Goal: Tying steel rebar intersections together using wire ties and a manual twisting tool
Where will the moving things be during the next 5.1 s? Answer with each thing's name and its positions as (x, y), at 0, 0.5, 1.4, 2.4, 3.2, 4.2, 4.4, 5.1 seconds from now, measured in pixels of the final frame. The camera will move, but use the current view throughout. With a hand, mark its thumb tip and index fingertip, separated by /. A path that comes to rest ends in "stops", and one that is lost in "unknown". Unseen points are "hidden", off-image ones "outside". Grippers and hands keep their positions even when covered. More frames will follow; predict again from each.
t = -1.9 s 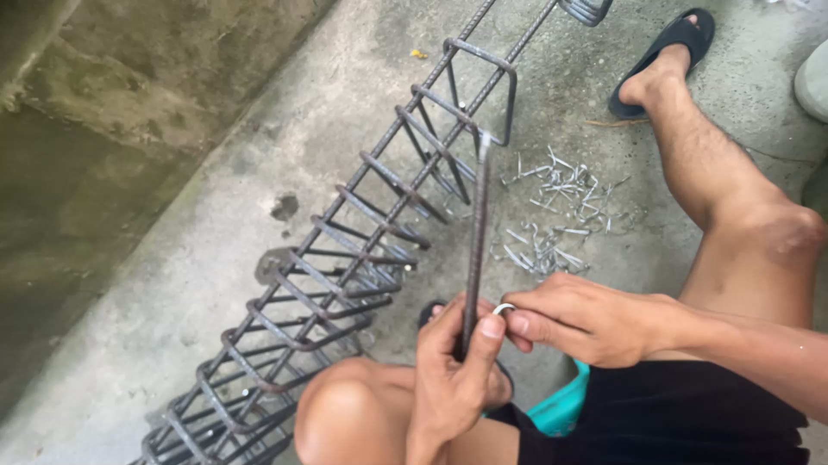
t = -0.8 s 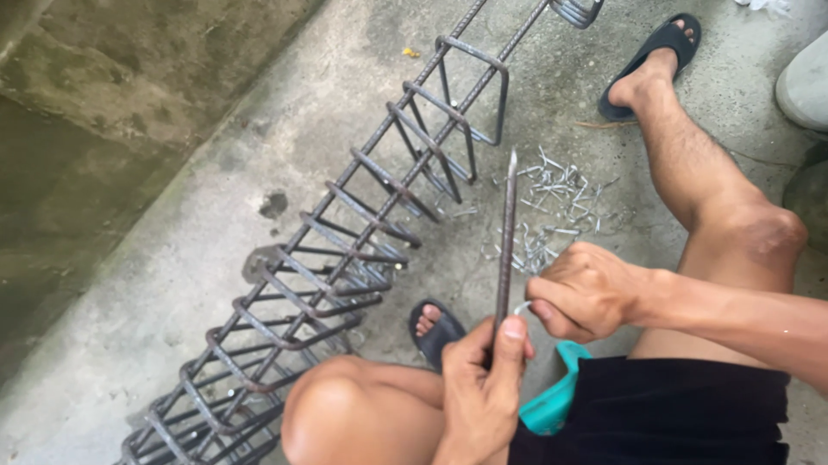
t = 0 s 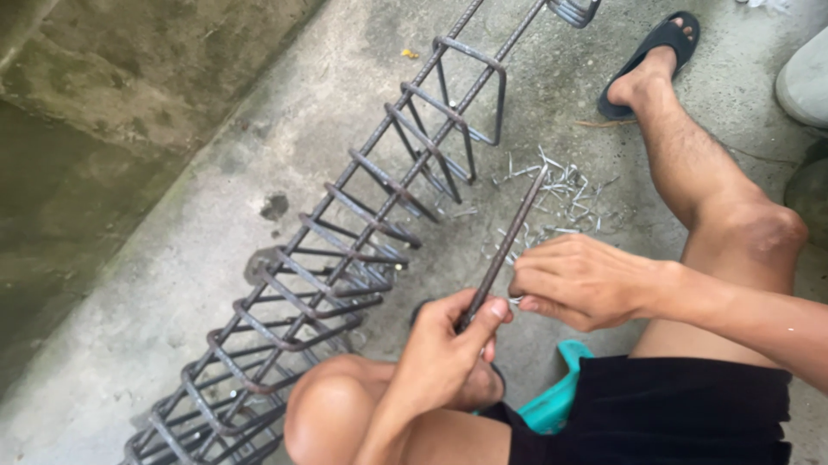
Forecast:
hooked rebar twisting tool with loop handle: (488, 282) (492, 297) (451, 274) (443, 274) (503, 310) (449, 278) (440, 274) (495, 294)
silver wire tie: (514, 301) (516, 313) (479, 263) (461, 270) hidden (487, 289) (481, 289) hidden
left hand: (498, 311)/(508, 323) (511, 321)/(503, 337) (471, 290)/(465, 284) (455, 298)/(456, 279) (515, 321)/(498, 362) (464, 296)/(480, 316) (453, 293)/(471, 315) (503, 321)/(497, 351)
right hand: (520, 306)/(525, 296) (534, 316)/(535, 312) (508, 266)/(508, 254) (490, 276)/(476, 272) (551, 296)/(526, 290) (516, 297)/(502, 301) (507, 297)/(495, 301) (541, 305)/(529, 298)

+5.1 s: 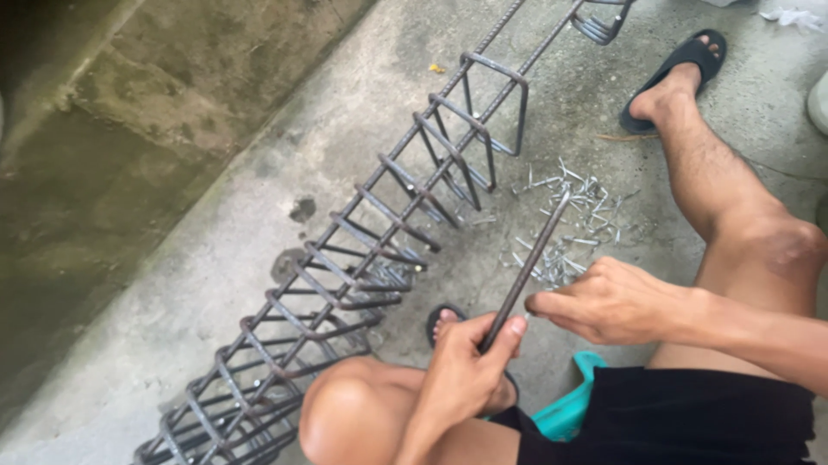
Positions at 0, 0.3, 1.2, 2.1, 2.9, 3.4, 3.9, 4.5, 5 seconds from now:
hooked rebar twisting tool with loop handle: (508, 302) (519, 311) (496, 286) (473, 278) (466, 280) (431, 268) (432, 362) (333, 278) (341, 274)
silver wire tie: hidden hidden (515, 274) (495, 285) (495, 304) (473, 278) (510, 233) (444, 232) (417, 217)
left hand: (516, 328)/(509, 357) (524, 326)/(510, 355) (502, 291)/(490, 308) (484, 295)/(480, 275) (480, 307)/(481, 293) (461, 276)/(463, 265) (452, 391)/(435, 358) (346, 286)/(344, 262) (357, 287)/(352, 262)
right hand: (554, 315)/(542, 308) (565, 315)/(548, 306) (539, 283)/(527, 262) (512, 310)/(501, 303) (513, 348)/(501, 355) (496, 318)/(485, 313) (539, 268)/(514, 260) (454, 225)/(442, 234) (419, 211)/(414, 214)

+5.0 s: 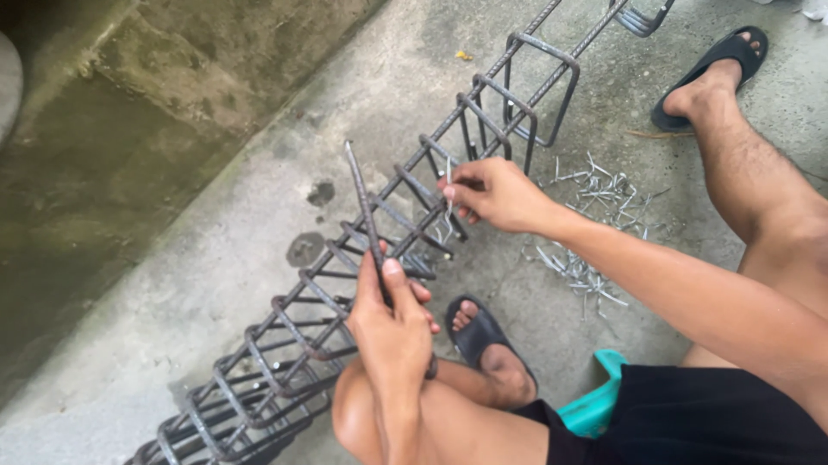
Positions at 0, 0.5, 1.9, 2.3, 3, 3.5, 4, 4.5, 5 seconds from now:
hooked rebar twisting tool with loop handle: (376, 254) (384, 258) (401, 288) (406, 292) (418, 299) (430, 306) (451, 310) (439, 324) (445, 330)
left hand: (394, 268)/(385, 243) (401, 268)/(394, 244) (405, 313)/(399, 280) (412, 316)/(403, 289) (425, 325)/(412, 286) (430, 367)/(409, 292) (464, 341)/(437, 303) (452, 349)/(426, 307) (458, 357)/(453, 327)
right hand: (452, 194)/(445, 197) (441, 186)/(448, 193) (458, 235)/(452, 223) (460, 239)/(455, 227) (458, 238)/(456, 232) (462, 208)/(464, 204) (452, 187)/(455, 187) (449, 193)/(438, 194) (470, 230)/(404, 212)

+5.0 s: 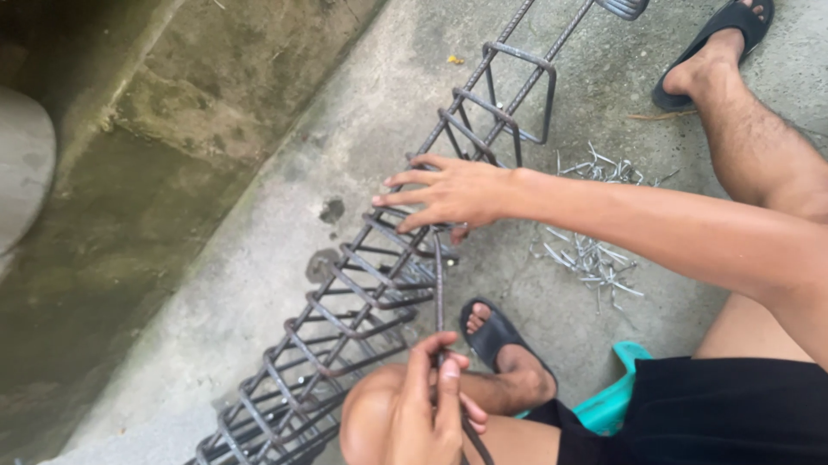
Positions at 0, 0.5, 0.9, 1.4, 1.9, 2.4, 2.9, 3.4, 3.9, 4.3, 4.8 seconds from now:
hooked rebar twisting tool with loop handle: (440, 344) (447, 348) (440, 345) (378, 319) (407, 276) (461, 218) (330, 232) (353, 323) (379, 313) (426, 314) (454, 317)
silver wire tie: (435, 229) (427, 225) (432, 224) hidden hidden hidden hidden (441, 222) (444, 221) (442, 221) (447, 215)
left hand: (453, 371)/(449, 339) (468, 419)/(452, 339) (443, 420)/(443, 323) (432, 342)/(404, 283) (459, 270)/(467, 221) (514, 246)/(525, 216) (261, 180)/(292, 161) (222, 421)/(249, 319) (260, 410)/(340, 356) (367, 412)/(394, 374) (434, 410)/(403, 370)
right hand: (469, 238)/(399, 226) (459, 255)/(412, 212) (448, 255)/(417, 217) (453, 259)/(425, 219) (413, 221)/(403, 213) (413, 225)/(384, 207) (456, 247)/(420, 213) (451, 243)/(406, 211) (452, 249)/(414, 215) stops

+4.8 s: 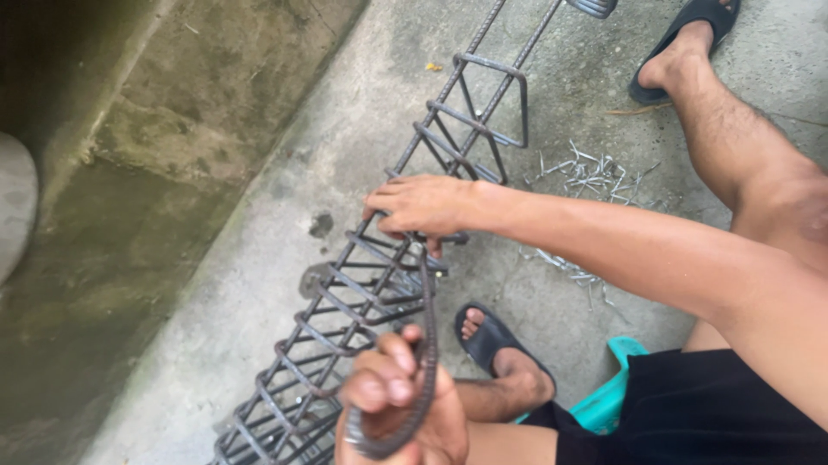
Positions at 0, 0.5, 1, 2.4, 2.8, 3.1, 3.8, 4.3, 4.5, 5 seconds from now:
hooked rebar twisting tool with loop handle: (430, 342) (395, 333) (398, 342) (497, 285) (371, 229) (320, 157) (290, 156) (288, 167) (286, 189) (290, 240)
left hand: (411, 443)/(380, 400) (312, 448)/(357, 386) (312, 457)/(330, 404) (581, 346)/(517, 343) (393, 212)/(358, 224) (259, 137)/(248, 156) (178, 115)/(200, 157) (178, 126)/(198, 160) (171, 157)/(189, 191) (182, 252)/(208, 276)
right hand: (437, 254)/(402, 231) (438, 255)/(406, 228) (438, 255)/(392, 224) (439, 244)/(398, 227) (449, 256)/(384, 218) (439, 255)/(405, 228) (446, 256)/(376, 223) (453, 256)/(387, 226) stops

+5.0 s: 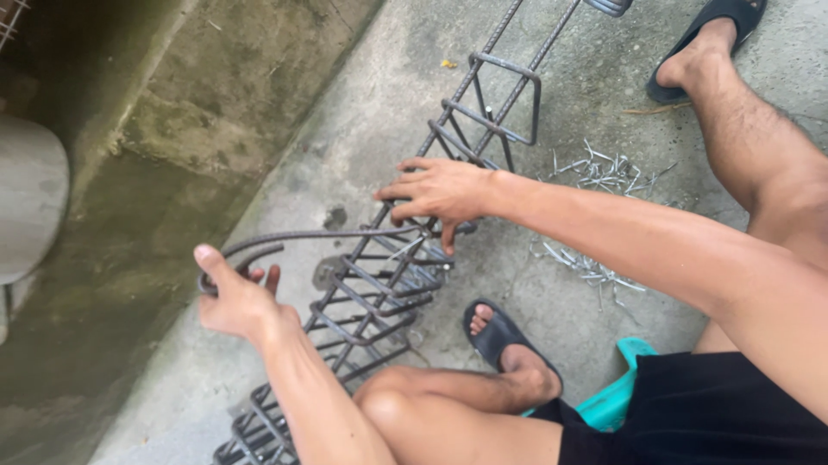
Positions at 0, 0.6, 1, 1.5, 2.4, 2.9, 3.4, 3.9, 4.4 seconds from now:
hooked rebar twisting tool with loop handle: (304, 234) (300, 235) (295, 236) (295, 237) (299, 238) (298, 239) (289, 237) (280, 246) (292, 238)
left hand: (202, 244)/(225, 267) (194, 256)/(217, 272) (192, 257)/(213, 270) (193, 258)/(214, 273) (196, 257)/(217, 274) (190, 256)/(212, 271) (169, 263)/(201, 272) (170, 333)/(204, 318) (175, 329)/(205, 313)
right hand: (460, 256)/(400, 221) (437, 231)/(443, 226) (412, 236)/(436, 233) (402, 242)/(426, 239) (417, 263)/(445, 243) (431, 258)/(461, 245) (436, 245)/(456, 241) (430, 253)/(458, 241) (434, 253)/(458, 237)

